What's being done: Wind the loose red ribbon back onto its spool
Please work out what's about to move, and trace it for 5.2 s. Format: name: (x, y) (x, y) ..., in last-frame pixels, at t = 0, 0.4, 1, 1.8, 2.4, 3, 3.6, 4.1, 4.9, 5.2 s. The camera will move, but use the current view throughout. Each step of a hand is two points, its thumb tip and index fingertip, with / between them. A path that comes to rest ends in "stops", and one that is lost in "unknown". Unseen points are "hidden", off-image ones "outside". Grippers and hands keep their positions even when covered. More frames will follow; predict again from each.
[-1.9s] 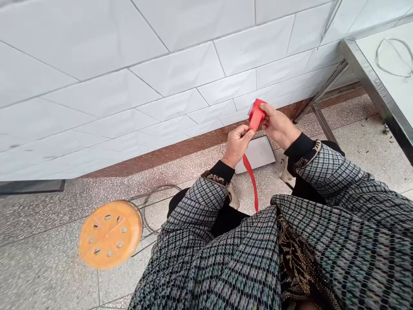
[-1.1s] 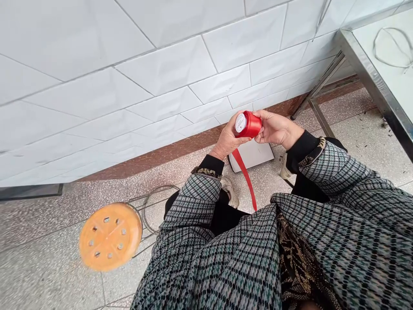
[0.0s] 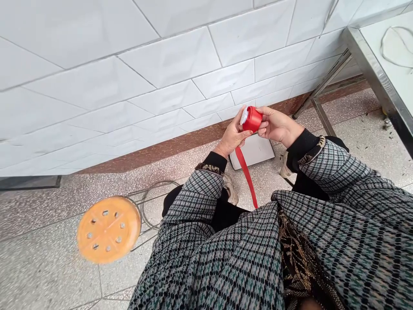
left hand: (256, 132)/(249, 113) (252, 123)/(248, 116) (256, 131)/(250, 117) (256, 126)/(252, 120) (255, 126)/(250, 126) (261, 130)/(254, 123) (257, 125)/(254, 125) (257, 126)/(245, 121) (256, 126)/(249, 126) (256, 126)/(250, 129)

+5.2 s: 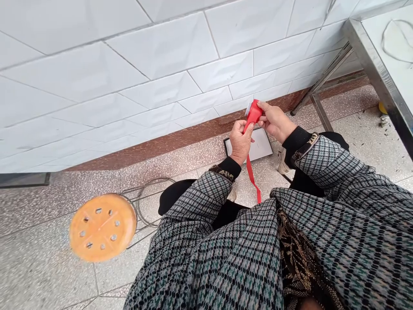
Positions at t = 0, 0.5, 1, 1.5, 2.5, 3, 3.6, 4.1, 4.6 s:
red ribbon spool: (255, 110) (255, 111) (258, 110) (246, 114) (241, 108) (249, 104) (249, 111) (242, 111) (249, 110)
left hand: (254, 122)/(248, 126) (256, 122)/(247, 116) (254, 125)/(250, 123) (245, 127)/(239, 136) (247, 116)/(240, 115) (246, 114)/(241, 119) (252, 124)/(242, 104) (247, 116)/(242, 115) (249, 119)/(247, 112)
right hand: (256, 101)/(260, 106) (257, 102)/(258, 103) (262, 101)/(264, 103) (250, 105)/(252, 105) (239, 97)/(245, 108) (247, 90)/(251, 97) (247, 100)/(250, 104) (242, 99)/(247, 108) (251, 100)/(252, 102)

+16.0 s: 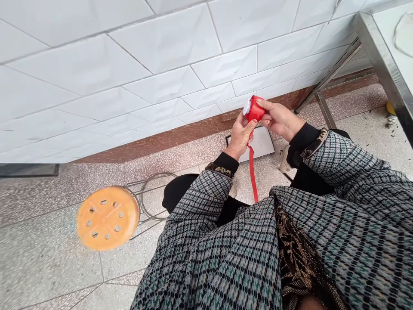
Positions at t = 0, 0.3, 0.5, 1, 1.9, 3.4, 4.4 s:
red ribbon spool: (254, 108) (255, 109) (255, 109) (252, 113) (255, 114) (262, 105) (262, 107)
left hand: (259, 116)/(252, 110) (259, 115)/(256, 116) (259, 116)/(256, 119) (260, 120)/(252, 114) unknown
right hand: (250, 97)/(252, 101) (251, 99)/(254, 101) (251, 100)/(254, 102) (252, 104)/(254, 107) (251, 104)/(255, 106) (262, 94)/(266, 97) (262, 94)/(266, 99)

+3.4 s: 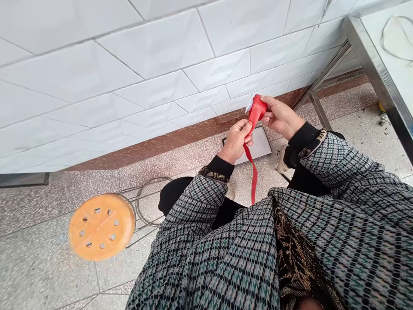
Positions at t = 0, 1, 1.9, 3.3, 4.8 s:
red ribbon spool: (257, 107) (257, 109) (252, 116) (252, 113) (247, 116)
left hand: (255, 120)/(251, 128) (256, 123)/(249, 133) (254, 129)/(248, 110) (253, 122)/(249, 114) (249, 127)/(244, 114)
right hand: (257, 96)/(260, 99) (257, 96)/(260, 101) (252, 103)/(255, 109) (254, 100)/(256, 105) (246, 100)/(249, 108)

